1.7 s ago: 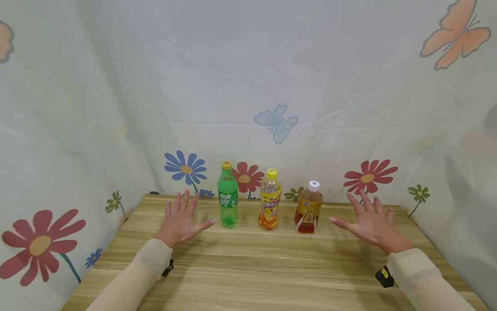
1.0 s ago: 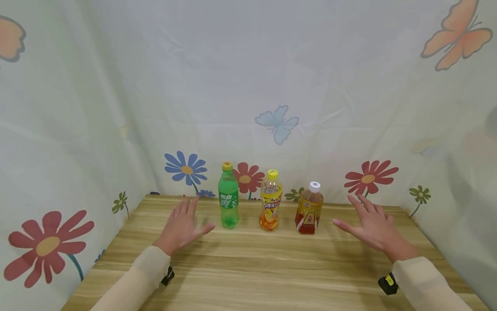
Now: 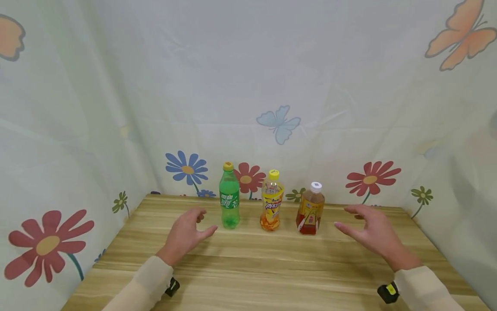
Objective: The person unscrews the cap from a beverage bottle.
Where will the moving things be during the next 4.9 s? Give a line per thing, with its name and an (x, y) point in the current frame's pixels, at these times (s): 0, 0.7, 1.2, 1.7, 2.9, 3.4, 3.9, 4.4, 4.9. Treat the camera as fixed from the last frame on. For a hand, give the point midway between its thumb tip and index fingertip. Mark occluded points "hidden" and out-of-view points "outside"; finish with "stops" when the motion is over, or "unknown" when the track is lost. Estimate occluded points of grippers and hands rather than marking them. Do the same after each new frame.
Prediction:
left hand: (217, 219) (228, 221) (240, 221) (253, 221) (266, 210) (270, 205) (273, 202) (276, 199) (278, 200)
right hand: (341, 214) (331, 219) (320, 218) (309, 212) (288, 191) (282, 185) (281, 180) (278, 175) (276, 172)

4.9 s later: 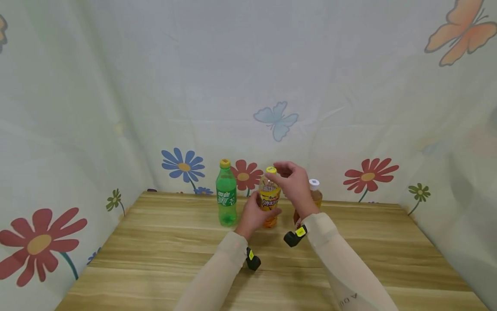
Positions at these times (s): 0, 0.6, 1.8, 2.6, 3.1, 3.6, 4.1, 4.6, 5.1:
iced tea bottle with yellow label: (269, 200) (269, 199) (270, 200) (271, 205) (273, 214) (271, 223) (272, 228) stops
yellow iced tea bottle cap: (271, 171) (271, 171) (272, 172) (274, 174) (278, 180) (278, 190) stops
left hand: (275, 197) (277, 196) (278, 196) (280, 202) (283, 210) (282, 219) (284, 224) stops
right hand: (274, 169) (271, 169) (270, 169) (271, 172) (274, 180) (274, 190) stops

